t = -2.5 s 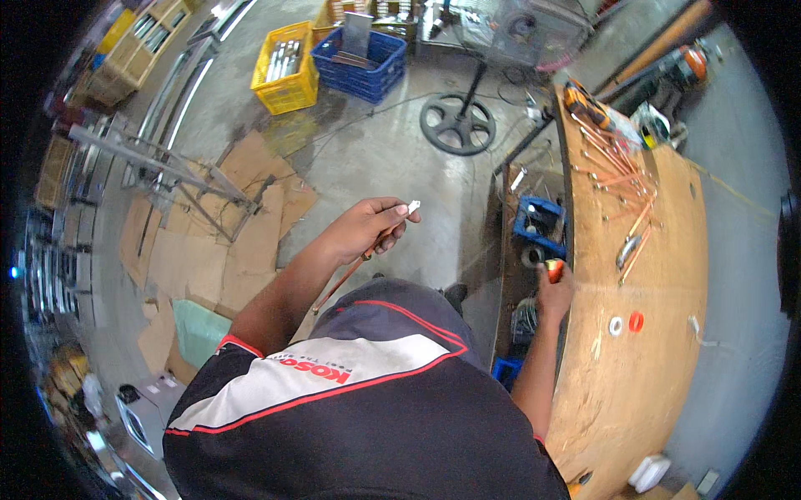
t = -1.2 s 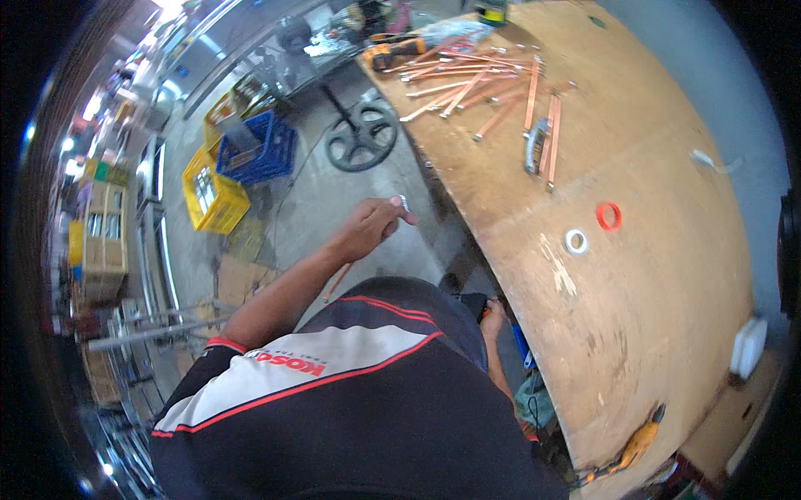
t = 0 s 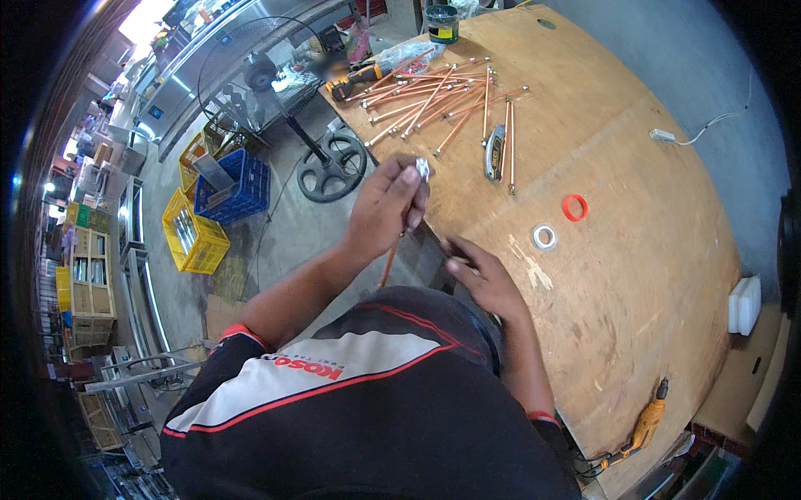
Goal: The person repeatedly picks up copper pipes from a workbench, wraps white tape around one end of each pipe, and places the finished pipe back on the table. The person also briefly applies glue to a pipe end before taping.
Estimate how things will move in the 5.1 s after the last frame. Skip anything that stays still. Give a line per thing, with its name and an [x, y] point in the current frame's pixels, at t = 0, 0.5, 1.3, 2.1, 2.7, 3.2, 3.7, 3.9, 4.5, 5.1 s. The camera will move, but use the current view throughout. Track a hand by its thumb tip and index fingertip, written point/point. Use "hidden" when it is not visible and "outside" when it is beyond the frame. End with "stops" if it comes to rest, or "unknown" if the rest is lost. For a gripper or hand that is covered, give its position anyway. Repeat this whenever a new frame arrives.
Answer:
copper pipe with end nuts: [400, 231] [405, 190] [413, 286] [535, 194] [526, 196] [460, 253] [486, 245] [430, 156] [403, 117] [403, 117]
copper pipe with end nuts: [512, 146] [512, 146] [512, 146] [512, 146] [512, 146] [512, 146] [512, 146] [512, 146] [529, 145] [443, 126]
left hand: [410, 167]/[425, 176] [416, 242]/[431, 201] [358, 276]/[366, 236] [412, 217]/[416, 181] [440, 239]/[438, 224] [436, 266]/[425, 251] [415, 247]/[400, 241] [384, 149]/[376, 154] [433, 125]/[436, 112] [480, 159]/[492, 156]
right hand: [448, 265]/[448, 245] [433, 225]/[416, 238] [458, 292]/[444, 314] [546, 182]/[528, 181] [555, 186]/[540, 177] [483, 244]/[485, 235] [461, 251]/[470, 251] [498, 173]/[499, 168] [523, 194]/[529, 195] [495, 154]/[503, 160]

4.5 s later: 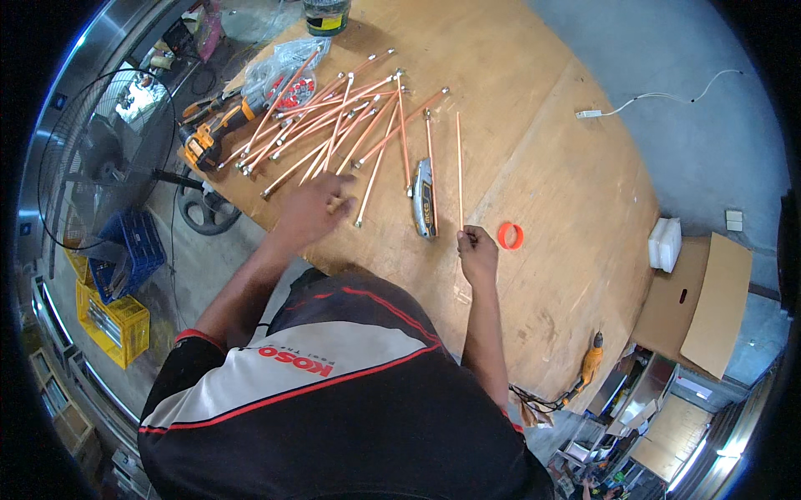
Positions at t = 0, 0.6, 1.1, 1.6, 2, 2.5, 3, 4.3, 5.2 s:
copper pipe with end nuts: [461, 181] [380, 237] [394, 275] [398, 302] [433, 331] [468, 354] [457, 358] [453, 333] [467, 346]
white thread tape roll: hidden hidden hidden [475, 266] [494, 303] [502, 331] [501, 345] [499, 318] [511, 316]
left hand: [351, 202]/[348, 176] [434, 274]/[441, 254] [442, 288]/[453, 252] [432, 297]/[422, 296] [489, 330]/[482, 300] [511, 383]/[525, 335] [506, 367]/[515, 352] [499, 335]/[488, 319] [493, 349]/[526, 343]
right hand: [458, 236]/[463, 232] [449, 261]/[454, 255] [442, 270]/[443, 268] [472, 280]/[481, 272] [492, 334]/[497, 326] [502, 375]/[504, 361] [496, 377]/[517, 345] [511, 340]/[506, 328] [514, 329]/[506, 322]

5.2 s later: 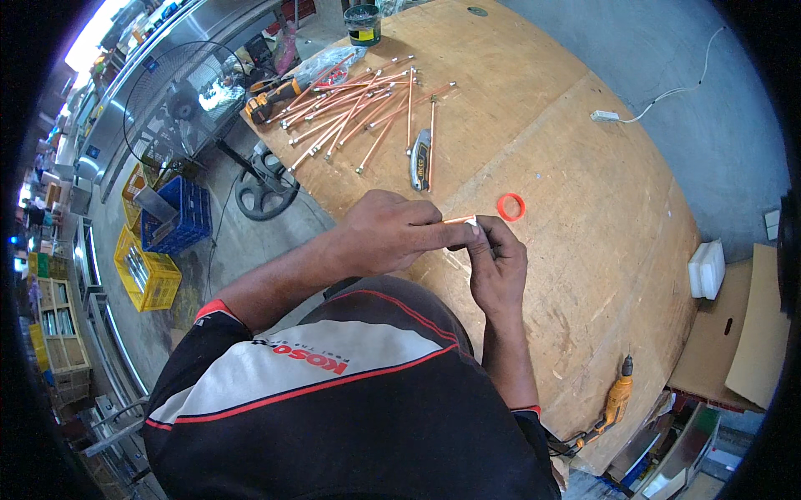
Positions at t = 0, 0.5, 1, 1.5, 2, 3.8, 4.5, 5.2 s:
copper pipe with end nuts: [407, 232] [359, 228] [347, 249] [285, 264] [230, 375] [265, 444] [255, 440] [277, 432]
white thread tape roll: [477, 236] [457, 222] [440, 204] [382, 197] [248, 266] [240, 372] [239, 371] [256, 379]
left hand: [437, 243]/[473, 230] [439, 230]/[449, 210] [421, 214]/[425, 199] [346, 223]/[354, 207] [248, 323]/[248, 304] [273, 393]/[256, 391] [273, 386]/[262, 393] [265, 380]/[258, 377]
right hand: [465, 226]/[461, 225] [458, 226]/[457, 225] [434, 210]/[437, 207] [370, 208]/[381, 192] [267, 284]/[258, 275] [237, 373]/[241, 373] [244, 372]/[245, 373] [281, 386]/[268, 387]

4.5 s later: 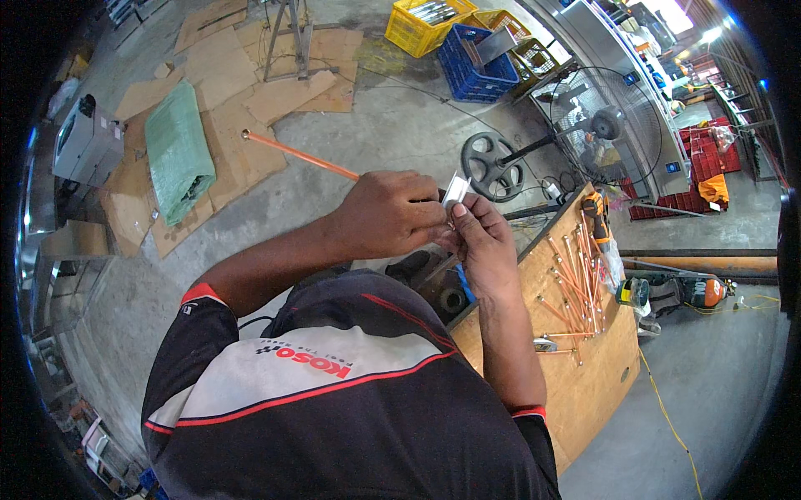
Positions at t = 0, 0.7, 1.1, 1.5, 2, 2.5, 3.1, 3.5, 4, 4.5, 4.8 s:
copper pipe with end nuts: [344, 172] [340, 199] [353, 208] [350, 212] [350, 216] [356, 219] [354, 227] [357, 228] [364, 238] [356, 229] [370, 217]
white thread tape roll: [456, 195] [452, 221] [439, 243] [447, 231] [468, 229] [447, 242] [459, 227] [454, 253] [461, 238] [457, 246] [439, 251]
left hand: [436, 235]/[431, 220] [425, 214]/[426, 203] [438, 212]/[435, 206] [440, 234]/[428, 215] [439, 246]/[430, 219] [441, 214]/[435, 208] [444, 248]/[439, 230] [441, 227]/[437, 224] [441, 265]/[441, 259] [437, 229]/[436, 232] [442, 213]/[440, 220]
right hand: [458, 205]/[446, 197] [440, 250]/[441, 233] [438, 274]/[432, 249] [445, 266]/[442, 236] [461, 274]/[453, 223] [441, 253]/[427, 251] [459, 262]/[450, 231] [444, 281]/[434, 251] [480, 235]/[451, 226] [469, 267]/[444, 252] [458, 257]/[444, 249]

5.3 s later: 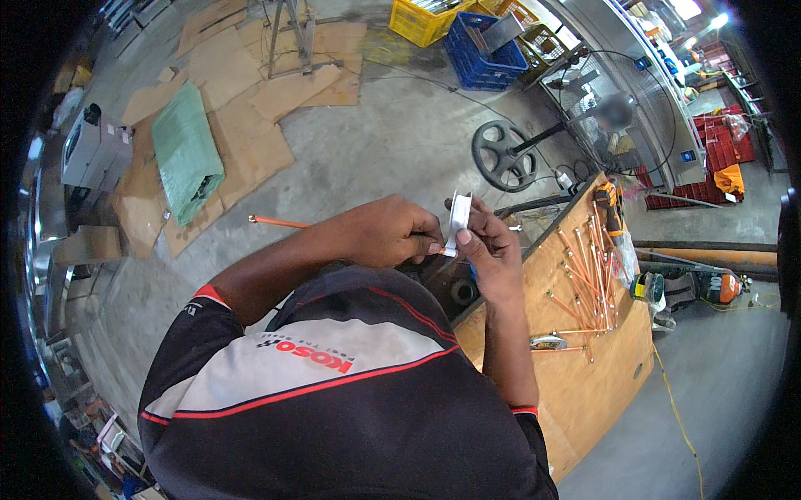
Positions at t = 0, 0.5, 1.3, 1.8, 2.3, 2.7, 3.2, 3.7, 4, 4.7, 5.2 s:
copper pipe with end nuts: [347, 232] [340, 218] [336, 223] [341, 226] [352, 227] [349, 237] [363, 239] [369, 219] [372, 216] [359, 245] [351, 237]
white thread tape roll: [459, 217] [453, 249] [451, 229] [464, 232] [455, 242] [454, 240] [446, 231] [424, 253] [441, 261] [459, 232] [455, 245]
left hand: [433, 249]/[426, 250] [428, 211]/[428, 209] [429, 243]/[424, 239] [432, 229]/[428, 226] [438, 221]/[435, 218] [441, 238]/[434, 232] [423, 248]/[421, 247] [426, 208]/[423, 210] [429, 201]/[424, 205] [438, 257]/[432, 257] [437, 232]/[431, 231]
right hand: [456, 234]/[452, 220] [451, 279]/[440, 254] [452, 271]/[443, 233] [453, 269]/[450, 233] [445, 259]/[441, 256] [450, 257]/[441, 244] [446, 269]/[443, 235] [418, 288]/[431, 251] [434, 279]/[442, 260] [454, 271]/[452, 241] [436, 279]/[439, 254]

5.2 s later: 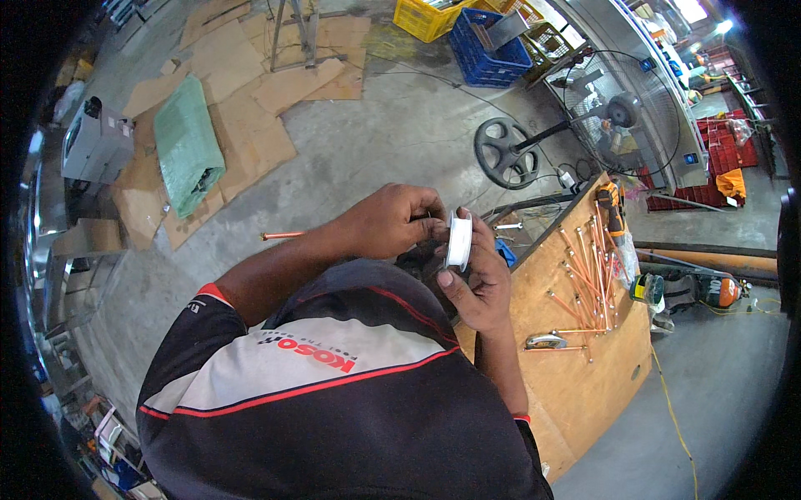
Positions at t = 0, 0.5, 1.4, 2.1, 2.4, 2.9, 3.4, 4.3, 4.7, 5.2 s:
copper pipe with end nuts: [353, 231] [385, 230] [384, 242] [363, 183] [388, 182] [359, 123] [336, 118] [322, 236] [373, 225] [359, 259]
white thread tape roll: [458, 242] [455, 244] [450, 232] [490, 226] [405, 203] [391, 154] [366, 156] [395, 219] [472, 200] [497, 253]
left hand: [440, 228]/[435, 227] [445, 219]/[442, 221] [433, 223]/[423, 222] [411, 140]/[408, 148] [412, 96]/[415, 112] [309, 74]/[330, 79] [388, 219]/[392, 197] [379, 247]/[375, 232] [324, 251]/[318, 236] [289, 288]/[291, 262]
right hand: [439, 276]/[442, 251] [448, 266]/[456, 259] [435, 232]/[440, 208] [483, 220]/[480, 217] [403, 190]/[400, 190] [372, 147]/[368, 146] [352, 135]/[352, 139] [388, 239]/[380, 216] [475, 225]/[456, 199] [479, 282]/[464, 252]

